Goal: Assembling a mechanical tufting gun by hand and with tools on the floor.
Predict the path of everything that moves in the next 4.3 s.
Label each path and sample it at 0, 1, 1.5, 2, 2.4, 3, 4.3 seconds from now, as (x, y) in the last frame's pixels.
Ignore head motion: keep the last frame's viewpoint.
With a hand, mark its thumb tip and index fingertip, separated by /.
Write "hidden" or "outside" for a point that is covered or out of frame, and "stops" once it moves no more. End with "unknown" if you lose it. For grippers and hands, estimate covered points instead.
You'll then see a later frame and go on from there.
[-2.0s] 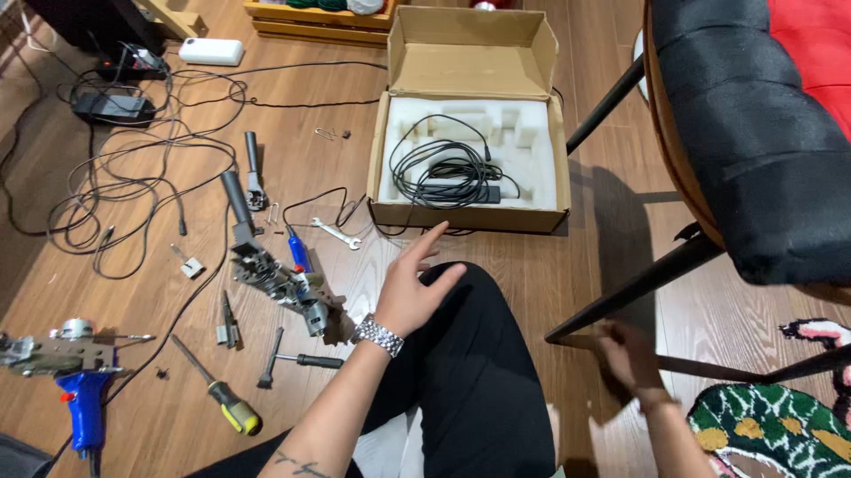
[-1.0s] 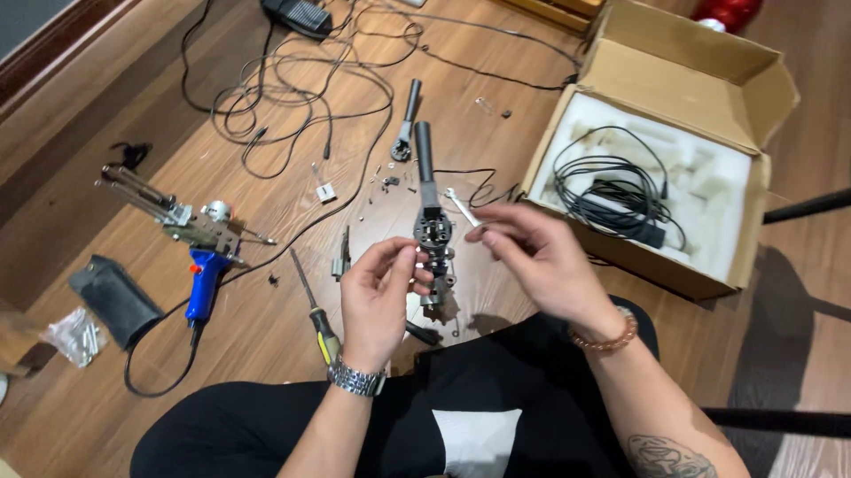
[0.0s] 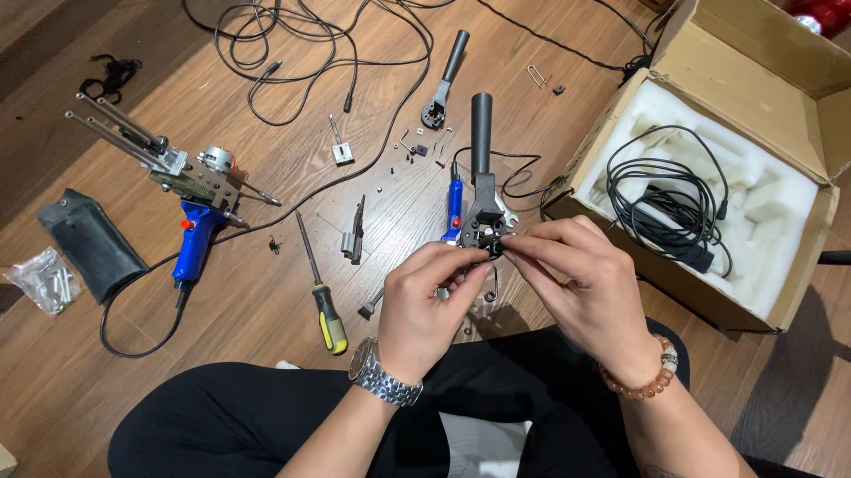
left hand: (483, 268)/(485, 254) (527, 308)/(527, 300) (487, 276)/(487, 263) (438, 254)/(460, 247) (496, 271)/(469, 232) (491, 258)/(489, 234) (495, 247)/(498, 231)
right hand: (511, 253)/(504, 247) (535, 280)/(535, 241) (526, 247)/(535, 231) (518, 247)/(520, 233) (520, 246)/(520, 235) (523, 245)/(525, 231) (525, 242)/(532, 227)

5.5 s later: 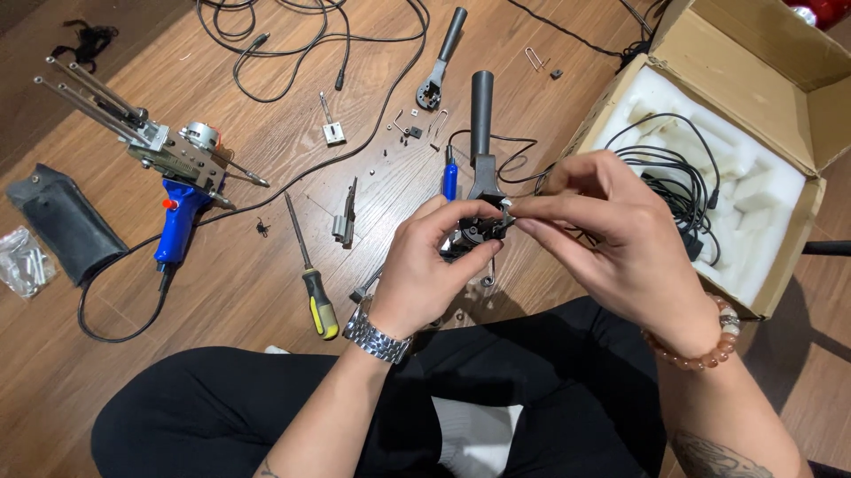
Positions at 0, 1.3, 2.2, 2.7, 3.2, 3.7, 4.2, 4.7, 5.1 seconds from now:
left hand: (495, 243)/(499, 215) (495, 245)/(498, 213) (498, 248)/(497, 215) (496, 247)/(496, 213) (497, 247)/(497, 213) (497, 250)/(495, 215) (494, 250)/(495, 214) (495, 249)/(493, 212) (493, 237)/(478, 212)
right hand: (526, 227)/(512, 204) (522, 229)/(513, 207) (525, 226)/(508, 209) (508, 251)/(509, 224) (519, 236)/(501, 204) (520, 247)/(506, 221) (514, 235)/(504, 217) (525, 235)/(496, 215) (515, 237)/(515, 215)

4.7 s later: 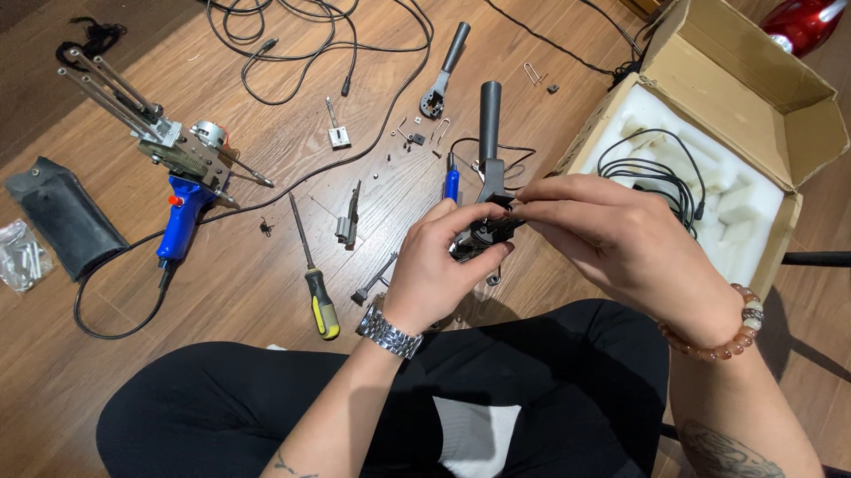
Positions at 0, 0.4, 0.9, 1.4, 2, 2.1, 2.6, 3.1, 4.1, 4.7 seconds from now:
left hand: (506, 245)/(505, 210) (508, 233)/(494, 209) (509, 247)/(505, 233) (511, 248)/(497, 239) (512, 243)/(499, 242) (512, 241)/(497, 243) (505, 250)/(492, 243) (512, 243)/(495, 245) (510, 246)/(496, 245) (517, 257)/(491, 232)
right hand: (540, 229)/(514, 210) (530, 231)/(531, 211) (528, 238)/(535, 221) (540, 238)/(528, 217) (568, 250)/(532, 213) (563, 245)/(533, 211) (528, 245)/(519, 215) (532, 236)/(530, 213) (525, 246)/(530, 228) (531, 245)/(528, 224)

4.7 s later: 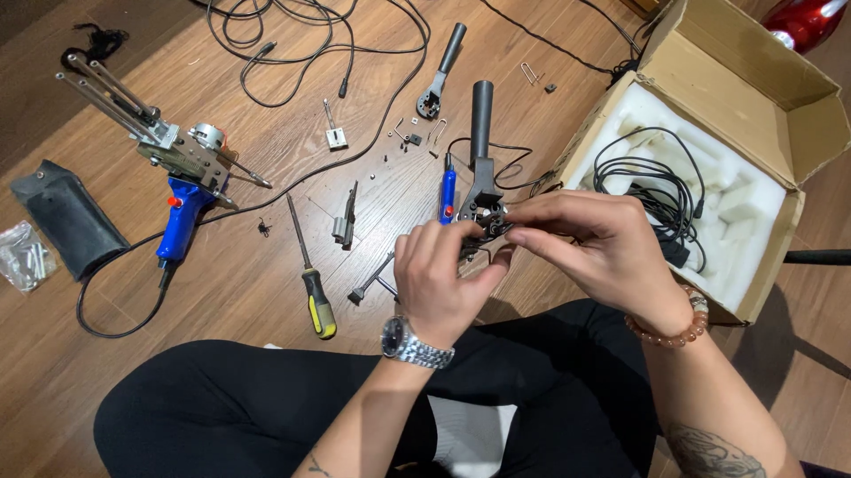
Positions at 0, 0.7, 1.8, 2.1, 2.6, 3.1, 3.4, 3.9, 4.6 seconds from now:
small black L-shaped hex key: (508, 227) (503, 219) (502, 218) (499, 216) (500, 216) (521, 200) (531, 174) (538, 170) (548, 164)
left hand: (502, 253)/(475, 229) (499, 243)/(501, 182) (512, 236)/(503, 181) (513, 231)/(503, 183) (517, 236)/(506, 184) (503, 264)/(475, 168) (411, 194)/(440, 191) (501, 182)/(507, 165) (512, 183)/(522, 147)
right hand: (511, 241)/(508, 219) (503, 227)/(517, 222) (503, 222)/(512, 218) (496, 220)/(510, 219) (498, 221)/(516, 219) (536, 207)/(537, 193) (543, 176)/(547, 163) (551, 173)/(563, 162) (559, 167)/(568, 152)

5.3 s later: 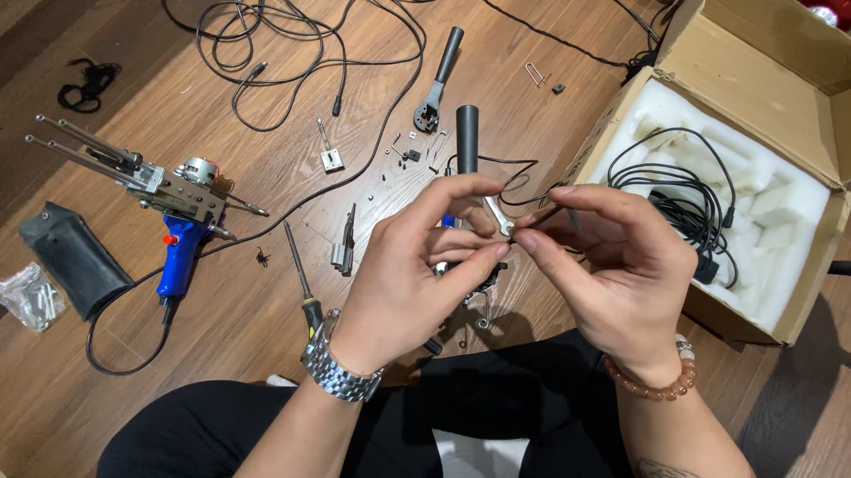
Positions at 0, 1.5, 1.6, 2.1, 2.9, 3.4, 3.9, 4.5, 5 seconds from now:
small black L-shaped hex key: (537, 222) (485, 249) (494, 246) (494, 251) (492, 252) (491, 256) (485, 247) (492, 256) (485, 248)
left hand: (504, 254)/(501, 190) (463, 266)/(481, 229) (465, 279)/(482, 230) (496, 288)/(482, 227) stops
right hand: (524, 241)/(560, 197) (486, 263)/(487, 239) (503, 268)/(484, 235) (513, 269)/(501, 243) (502, 272)/(486, 236) (502, 280)/(494, 252) (490, 262)/(483, 238) (499, 276)/(492, 254) (498, 258)/(491, 245)

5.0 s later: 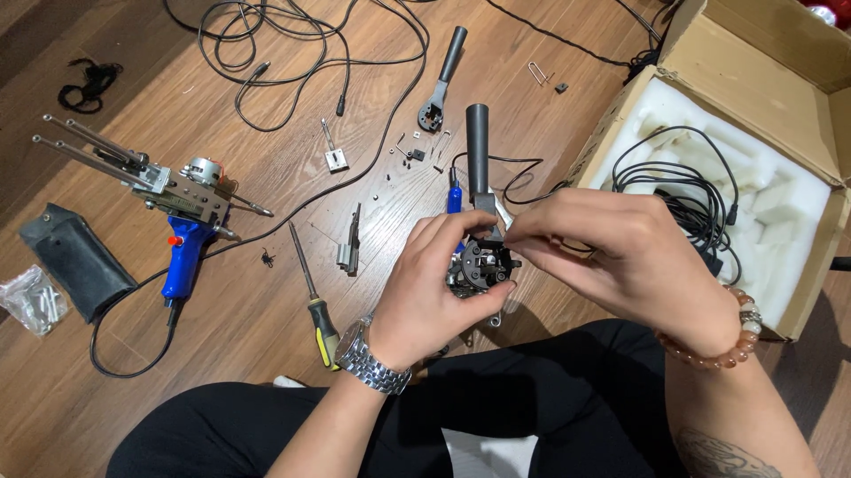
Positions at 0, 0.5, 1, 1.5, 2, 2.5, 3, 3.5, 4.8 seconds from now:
small black L-shaped hex key: (505, 243) (513, 244) (508, 246) (511, 244) (524, 258) (511, 245) (519, 253) (504, 242) (506, 249)
right hand: (518, 252)/(512, 240) (527, 261)/(513, 236) (511, 264)/(523, 247) (525, 254)/(511, 232) (547, 278)/(514, 247) (516, 262)/(505, 237) (529, 273)/(509, 243) (512, 257)/(503, 233) (524, 274)/(502, 234)

